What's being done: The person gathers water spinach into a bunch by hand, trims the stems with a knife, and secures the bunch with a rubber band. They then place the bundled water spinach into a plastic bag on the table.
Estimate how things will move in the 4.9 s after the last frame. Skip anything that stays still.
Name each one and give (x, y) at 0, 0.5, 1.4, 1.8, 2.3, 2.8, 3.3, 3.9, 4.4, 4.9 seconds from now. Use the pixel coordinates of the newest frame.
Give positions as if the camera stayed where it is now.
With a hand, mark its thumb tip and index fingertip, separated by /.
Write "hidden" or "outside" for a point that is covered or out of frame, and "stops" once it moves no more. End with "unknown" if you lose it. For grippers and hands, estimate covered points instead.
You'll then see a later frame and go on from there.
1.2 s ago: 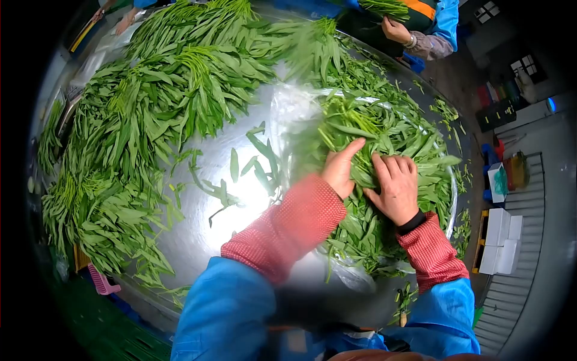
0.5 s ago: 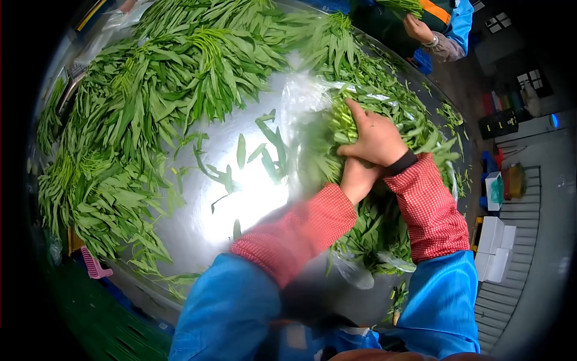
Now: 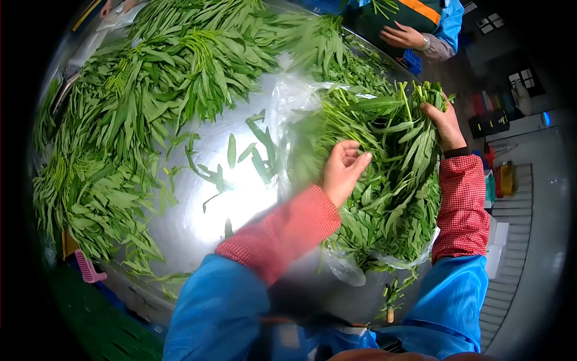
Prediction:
bunch of water spinach: (422, 144) (398, 149) (474, 202) (469, 261) (411, 314) (307, 286) (254, 250) (244, 257) (245, 258) (261, 270)
small knife with wooden handle: (390, 309) (390, 309) (390, 309) (390, 309) (390, 309) (390, 309) (390, 309) (353, 294) (315, 282) (356, 315)
left hand: (372, 159)/(355, 143) (393, 140)/(391, 126) (361, 149)/(345, 120) (442, 266)/(450, 218) (426, 321)/(436, 291) (345, 305)/(355, 283) (296, 264)/(294, 252) (293, 264)/(292, 253) (296, 267)/(292, 256) (305, 275)/(301, 255)
right hand: (423, 104)/(423, 89) (392, 119)/(403, 93) (507, 189)/(508, 181) (502, 246)/(503, 232) (425, 292)/(447, 272) (397, 294)/(409, 274) (392, 308)/(401, 304) (345, 307)/(343, 296) (318, 277)/(320, 274) (353, 315)/(355, 314)

